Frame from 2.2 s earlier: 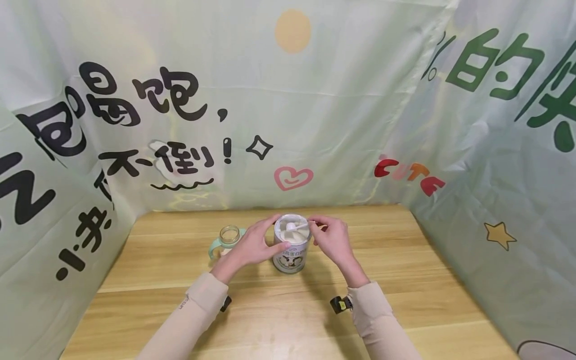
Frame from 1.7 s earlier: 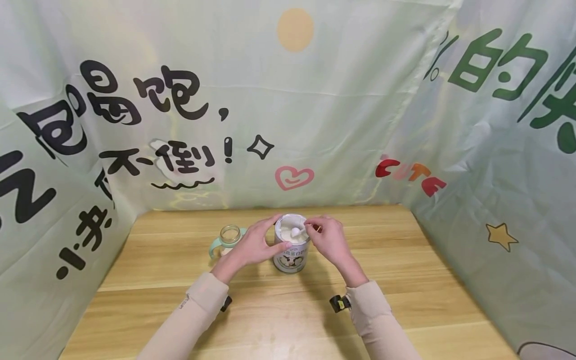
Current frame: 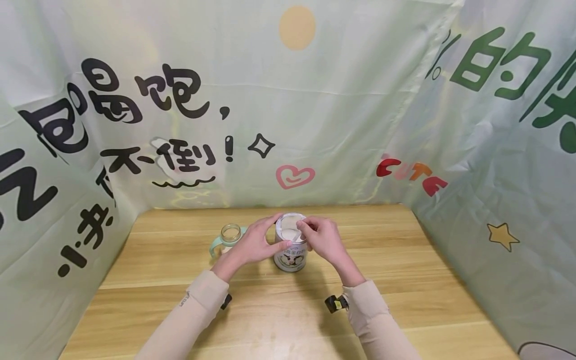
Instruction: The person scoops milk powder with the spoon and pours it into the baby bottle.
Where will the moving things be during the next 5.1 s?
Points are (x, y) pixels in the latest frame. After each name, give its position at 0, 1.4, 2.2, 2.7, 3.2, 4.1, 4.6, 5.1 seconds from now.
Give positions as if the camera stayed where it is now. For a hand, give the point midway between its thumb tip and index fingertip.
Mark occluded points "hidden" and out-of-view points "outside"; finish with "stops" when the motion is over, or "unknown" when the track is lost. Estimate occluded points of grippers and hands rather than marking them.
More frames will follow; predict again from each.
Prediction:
white plastic measuring spoon: (297, 229) (299, 224) (301, 221) (300, 217) (289, 216) (266, 217) (256, 220) (250, 223)
left hand: (291, 228) (291, 229) (292, 228) (290, 226) (272, 218) (246, 222) (242, 228) (241, 228)
right hand: (302, 228) (313, 216) (319, 213) (320, 210) (310, 208) (284, 208) (273, 211) (265, 215)

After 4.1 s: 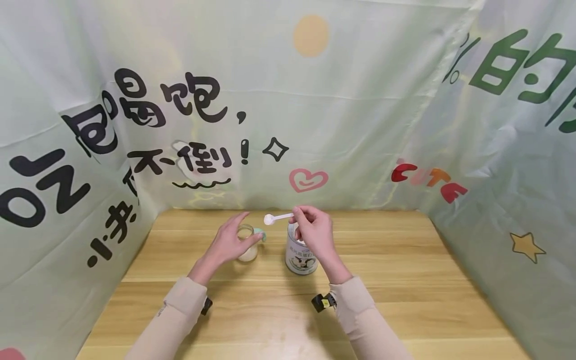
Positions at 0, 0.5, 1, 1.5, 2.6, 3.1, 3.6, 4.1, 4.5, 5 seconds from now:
white plastic measuring spoon: (278, 218) (269, 220) (262, 223) (258, 223) (253, 224) (253, 224) (252, 224) (252, 226) stops
left hand: (259, 223) (255, 229) (255, 229) (255, 231) (257, 233) stops
right hand: (296, 210) (286, 213) (278, 216) (272, 218) (266, 220) (267, 221) (266, 224) (266, 226) (268, 228) (267, 231)

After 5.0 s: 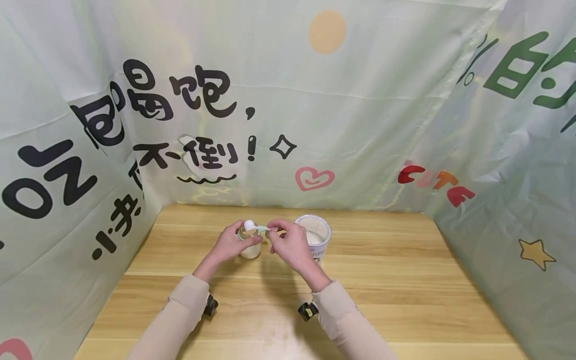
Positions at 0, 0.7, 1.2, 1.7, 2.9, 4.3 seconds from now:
white plastic measuring spoon: (258, 227) (259, 229) (261, 227) (271, 221) (313, 218) (319, 223)
right hand: (273, 230) (272, 231) (275, 224) (288, 217) (336, 211) (330, 217)

